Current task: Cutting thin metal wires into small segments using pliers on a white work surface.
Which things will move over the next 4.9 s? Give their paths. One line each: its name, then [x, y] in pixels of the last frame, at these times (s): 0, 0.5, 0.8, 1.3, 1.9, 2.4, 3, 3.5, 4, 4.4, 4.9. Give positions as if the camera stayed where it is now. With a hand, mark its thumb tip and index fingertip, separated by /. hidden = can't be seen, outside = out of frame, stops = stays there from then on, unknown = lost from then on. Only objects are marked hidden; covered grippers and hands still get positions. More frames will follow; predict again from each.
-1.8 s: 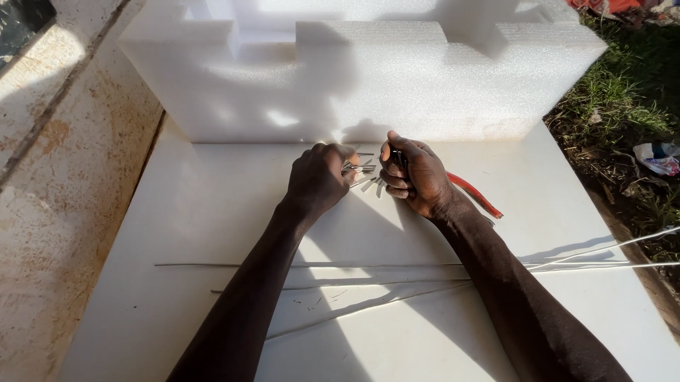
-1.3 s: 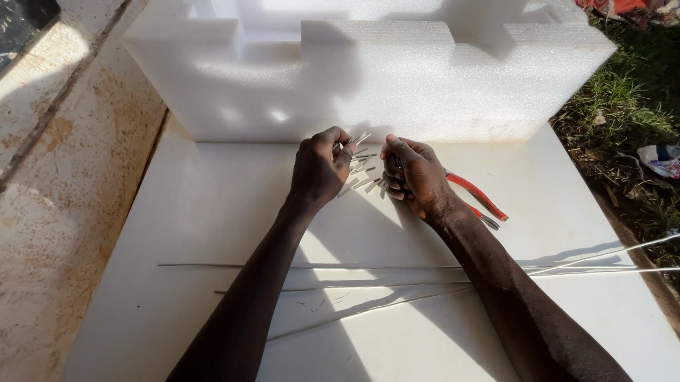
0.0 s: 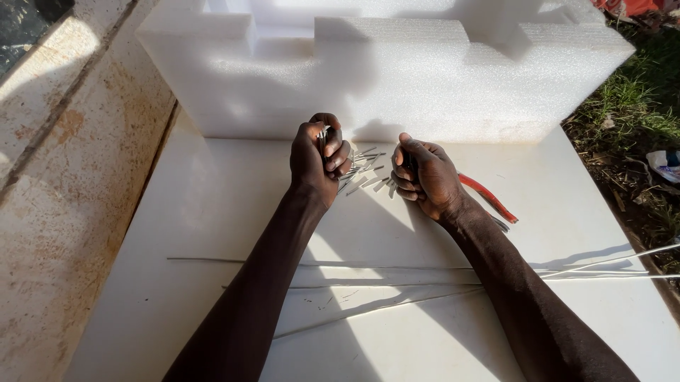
bunch of short wire segments: [322, 138] [395, 169] hidden hidden hidden outside hidden hidden hidden hidden hidden
left hand: [324, 125]/[334, 125] [339, 120]/[358, 123] [367, 111]/[397, 125] [381, 147]/[404, 130] [421, 135]/[412, 97] [360, 114]/[371, 108] [361, 147]/[363, 133] [367, 195]/[349, 167] [355, 171]/[353, 165] stops
right hand: [400, 133]/[398, 163] [392, 135]/[381, 161] [386, 148]/[373, 172] [394, 125]/[383, 148] [395, 77]/[383, 104] outside outside [384, 201]/[372, 152] [375, 172]/[373, 172] [370, 175]/[375, 173] [371, 178]/[374, 175]

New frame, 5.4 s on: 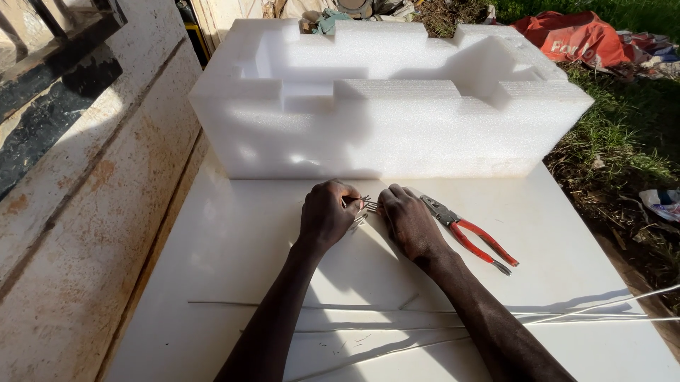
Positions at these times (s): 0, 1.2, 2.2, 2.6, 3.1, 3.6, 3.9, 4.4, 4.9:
pile of short wire segments: [367, 208] [386, 209] [390, 225] [390, 225] [360, 218] [363, 218] [362, 218] [374, 218] [370, 213]
left hand: [358, 204]/[359, 199] [378, 185]/[382, 184] [381, 236]/[375, 237] [333, 189]/[336, 184] [344, 198]/[351, 198] [353, 203]/[352, 212] [352, 205]/[352, 214] [368, 215]/[365, 220] [351, 218]/[348, 219]
right hand: [381, 213]/[385, 211] [387, 187]/[374, 199] [416, 162]/[408, 183] [425, 223]/[414, 217] [411, 236]/[409, 237] [406, 238]/[407, 235] [405, 237]/[405, 237] [411, 236]/[417, 241] [410, 187]/[417, 214]

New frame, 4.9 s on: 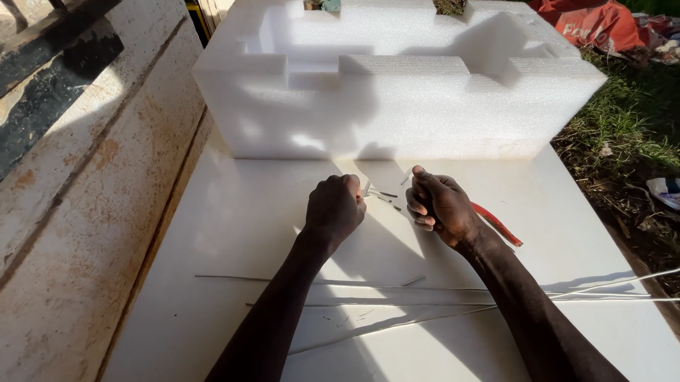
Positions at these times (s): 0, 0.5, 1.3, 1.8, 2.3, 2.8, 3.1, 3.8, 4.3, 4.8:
pile of short wire segments: [374, 193] [368, 195] [366, 194] [371, 199] [373, 202] [413, 186] [371, 189] [418, 180] [320, 174] [399, 179]
left hand: [354, 199]/[352, 201] [341, 173]/[346, 176] [362, 193]/[359, 198] [350, 201]/[346, 197] [348, 201]/[345, 199] [349, 200]/[346, 201] [347, 197]/[346, 199] [357, 201]/[347, 209] [313, 151]/[319, 164] [343, 142]/[343, 165]
right hand: [415, 168]/[422, 195] [420, 162]/[412, 183] [390, 206]/[388, 202] [389, 209]/[392, 204] [392, 211]/[396, 211] [412, 162]/[409, 182] [374, 181]/[383, 195] [412, 157]/[408, 172] [369, 200]/[362, 209] [405, 170]/[397, 175]

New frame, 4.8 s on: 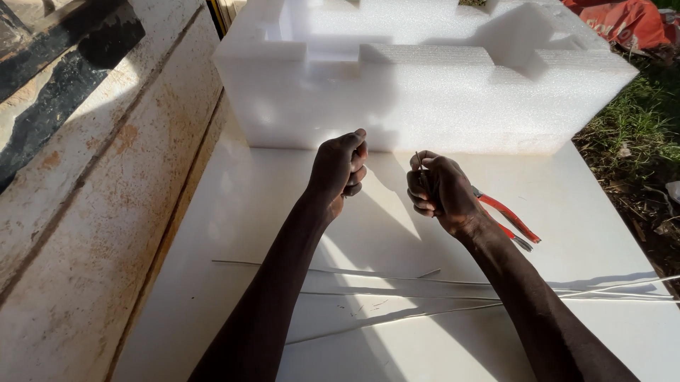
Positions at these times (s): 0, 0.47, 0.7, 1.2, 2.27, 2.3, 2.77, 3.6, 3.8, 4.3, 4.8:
pile of short wire segments: [419, 170] [398, 188] [423, 179] [451, 190] [405, 215] [405, 214] [409, 198] [417, 169] [436, 85] [413, 7] hidden
left hand: [362, 132]/[361, 155] [416, 202]/[406, 209] [432, 247]/[425, 243] [445, 266]/[436, 259] [389, 151]/[387, 159] [388, 150]/[384, 158] [437, 196]/[437, 202] [402, 151]/[402, 159] [396, 168]/[401, 176] [409, 194]/[411, 199] [410, 197]/[411, 197]
right hand: [424, 162]/[415, 167] [434, 173]/[429, 170] [427, 181]/[429, 183] [444, 163]/[440, 181] [397, 199]/[393, 214] [401, 196]/[394, 211] [417, 178]/[390, 201] [423, 136]/[407, 158] [433, 35]/[416, 74] [395, 3]/[399, 26] [431, 36]/[426, 16]

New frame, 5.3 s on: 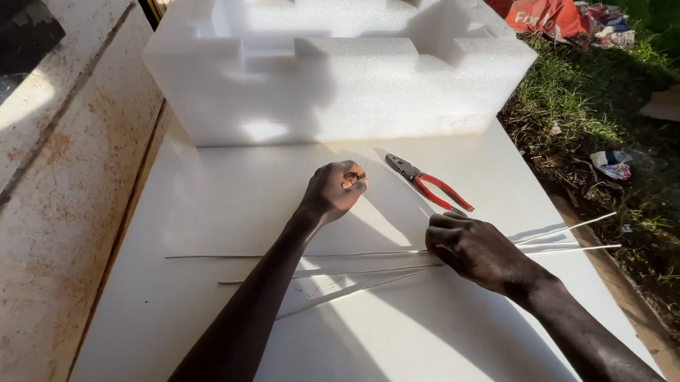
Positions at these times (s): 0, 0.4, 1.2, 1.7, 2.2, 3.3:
red-handled pliers: [423, 180] [423, 180] [423, 180] [423, 180] [414, 175] [388, 177]
long thin metal wire: [377, 253] [354, 238] [242, 288] [240, 247] [254, 239] [251, 240]
left hand: [361, 182]/[363, 183] [394, 193]/[389, 183] [378, 198]/[371, 172] [342, 181]/[346, 185] [351, 173]/[355, 171] [352, 166]/[357, 170]
right hand: [438, 251]/[428, 247] [426, 224]/[425, 225] [310, 263]/[312, 270] [405, 197]/[402, 178] [415, 186]/[421, 197] [381, 189]/[407, 204]

